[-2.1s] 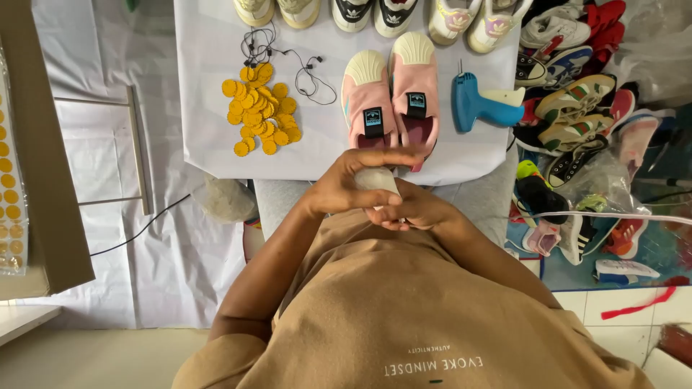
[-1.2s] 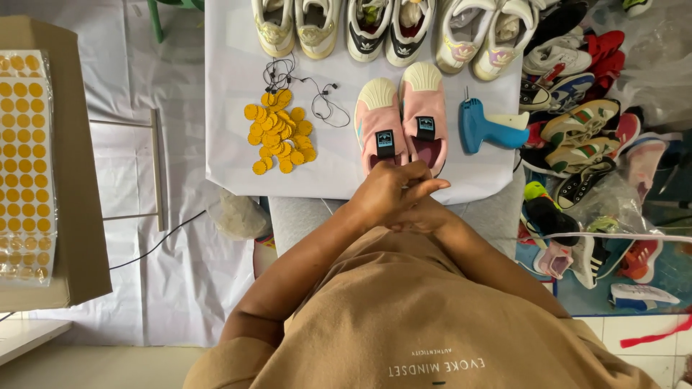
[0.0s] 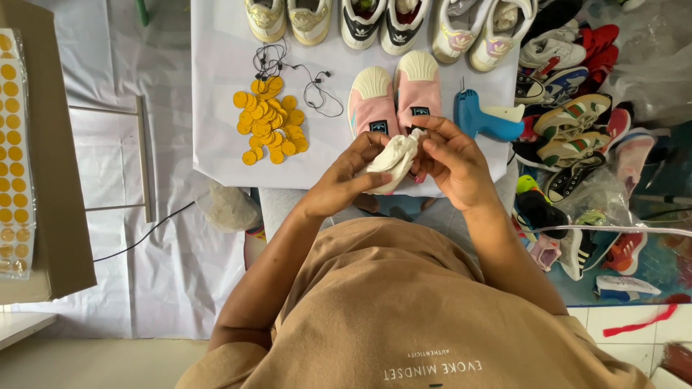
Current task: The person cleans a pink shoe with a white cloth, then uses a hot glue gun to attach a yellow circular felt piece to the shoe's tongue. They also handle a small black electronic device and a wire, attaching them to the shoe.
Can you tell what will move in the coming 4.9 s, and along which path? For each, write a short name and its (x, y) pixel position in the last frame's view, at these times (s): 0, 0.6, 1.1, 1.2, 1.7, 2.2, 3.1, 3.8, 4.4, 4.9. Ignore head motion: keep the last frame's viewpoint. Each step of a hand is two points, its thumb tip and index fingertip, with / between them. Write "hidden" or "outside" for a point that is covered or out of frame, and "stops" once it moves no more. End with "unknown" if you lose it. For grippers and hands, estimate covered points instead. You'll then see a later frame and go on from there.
left hand: (388, 176)/(391, 145) (400, 168)/(392, 137) (392, 155)/(390, 140) (388, 152)/(391, 142) (389, 149)/(391, 139) (393, 150)/(388, 137) (389, 149)/(389, 142) (386, 147)/(391, 141) stops
right hand: (427, 143)/(416, 124) (422, 141)/(424, 136) (413, 155)/(406, 153) (411, 159)/(404, 157) (407, 156)/(408, 151) (404, 163)/(408, 165) (392, 166)/(419, 173) (402, 168)/(420, 172) (401, 168)/(408, 164) (381, 194)/(382, 179)

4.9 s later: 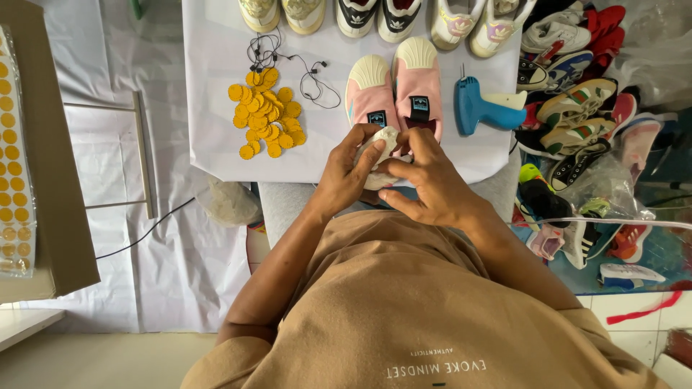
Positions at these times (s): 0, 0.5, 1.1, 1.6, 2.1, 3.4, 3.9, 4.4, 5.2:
crumpled white cloth: (381, 158) (387, 159) (379, 167) (388, 171) (412, 176) (394, 183) (395, 193) (394, 208) (383, 185)
left hand: (381, 143)/(387, 133) (380, 138)/(390, 135) (375, 154)/(382, 149) (381, 152)/(394, 146) (434, 200)/(417, 158) (420, 198)/(395, 177) (417, 216)/(434, 179) (424, 188)/(407, 217) (390, 133)/(382, 178)
right hand: (381, 190)/(382, 175) (392, 185)/(392, 158) (379, 204)/(382, 189) (396, 189)/(404, 126) (429, 129)/(422, 159) (387, 234)/(379, 218) (374, 224)/(376, 220) (396, 230)/(387, 228) (369, 201)/(373, 181)

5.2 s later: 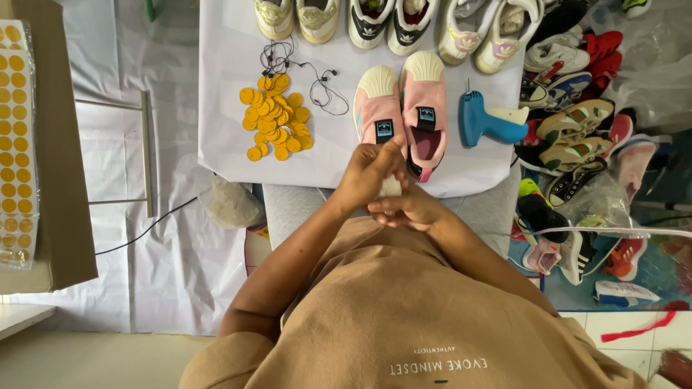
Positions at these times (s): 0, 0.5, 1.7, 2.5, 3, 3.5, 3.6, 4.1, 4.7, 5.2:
crumpled white cloth: (389, 188) (377, 178) (370, 172) (371, 176) (380, 186) (401, 175) (407, 171) (413, 169) (391, 159) (384, 156)
left hand: (400, 137)/(390, 181) (367, 119)/(364, 161) (352, 151)/(379, 137) (377, 154)/(384, 130) (373, 133)/(366, 176) (387, 158)/(390, 170) (391, 164)/(392, 166) (380, 151)/(395, 115) (383, 143)/(389, 118) (376, 151)/(370, 132)
right hand: (374, 204)/(378, 185) (383, 185)/(374, 177) (390, 177)/(366, 192) (375, 193)/(364, 183) (375, 198)/(372, 201) (395, 194)/(396, 163) (406, 182)/(406, 151) (415, 189)/(415, 149) (390, 174)/(379, 152) (377, 170)/(385, 165)

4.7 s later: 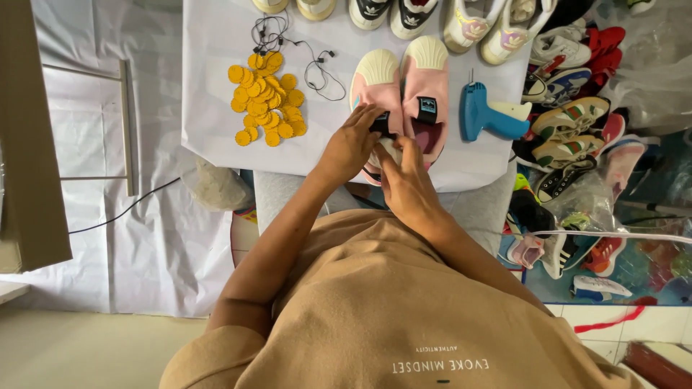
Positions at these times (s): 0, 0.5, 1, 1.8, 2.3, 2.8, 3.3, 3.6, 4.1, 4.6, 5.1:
left hand: (377, 135)/(384, 109) (370, 142)/(364, 123) (373, 163)/(365, 155) (376, 169)/(385, 144) (373, 181)/(377, 144) (374, 182)/(381, 144) (377, 185)/(382, 141) (372, 175)/(374, 147) (378, 185)/(368, 137) (373, 181)/(364, 137) (371, 177)/(367, 133)
right hand: (384, 168)/(373, 144) (371, 163)/(379, 158) (381, 179)/(383, 157) (379, 197)/(383, 161) (380, 199)/(383, 157) (379, 196)/(381, 158) (378, 196)/(382, 159) (380, 195)/(382, 156) (379, 194)/(380, 157) (378, 189)/(375, 144) (382, 178)/(378, 148)

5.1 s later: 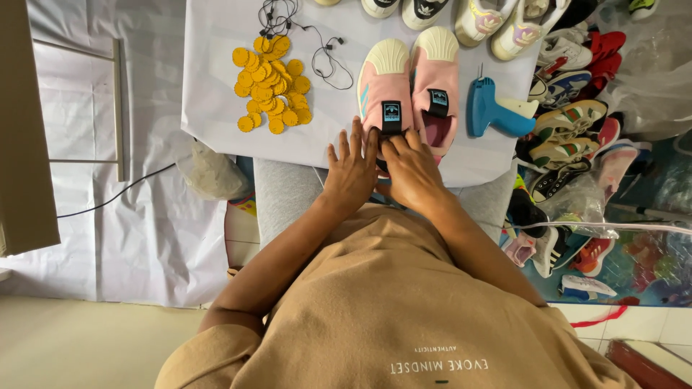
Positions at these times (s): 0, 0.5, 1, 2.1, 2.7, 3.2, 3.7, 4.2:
left hand: (373, 172)/(371, 128) (372, 172)/(374, 139) (371, 169)/(370, 146) outside outside (313, 47)/(306, 25) outside (309, 6)/outside
right hand: (385, 174)/(382, 143) (382, 185)/(388, 125) (387, 158)/(386, 137) (378, 172)/(386, 147) (379, 171)/(385, 147) (378, 177)/(386, 148) (379, 169)/(386, 147) (378, 168)/(385, 147)

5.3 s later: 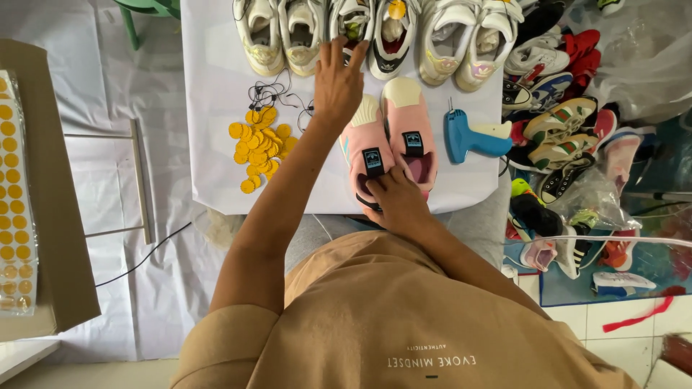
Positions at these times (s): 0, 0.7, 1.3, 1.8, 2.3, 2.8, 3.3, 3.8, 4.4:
white sneaker with gold heel: (259, 30) (259, 30) (259, 30) (259, 30) (243, 24) (235, 18) (236, 32) (241, 28) (254, 42)
left hand: (354, 72)/(364, 41) (373, 67)/(372, 61) (335, 65)/(328, 52) (338, 81)/(341, 56) (298, 68)/(294, 60) (251, 75)/(253, 40) (275, 109)/(280, 84) (247, 67)/(237, 47) (268, 84)/(257, 64)
right hand: (365, 205)/(367, 185) (425, 84)/(437, 54) (431, 80)/(438, 59) (435, 82)/(442, 54) (367, 142)/(375, 117) (371, 139)/(379, 116) (368, 140)/(377, 119) (371, 138)/(378, 119) (373, 136)/(379, 118)

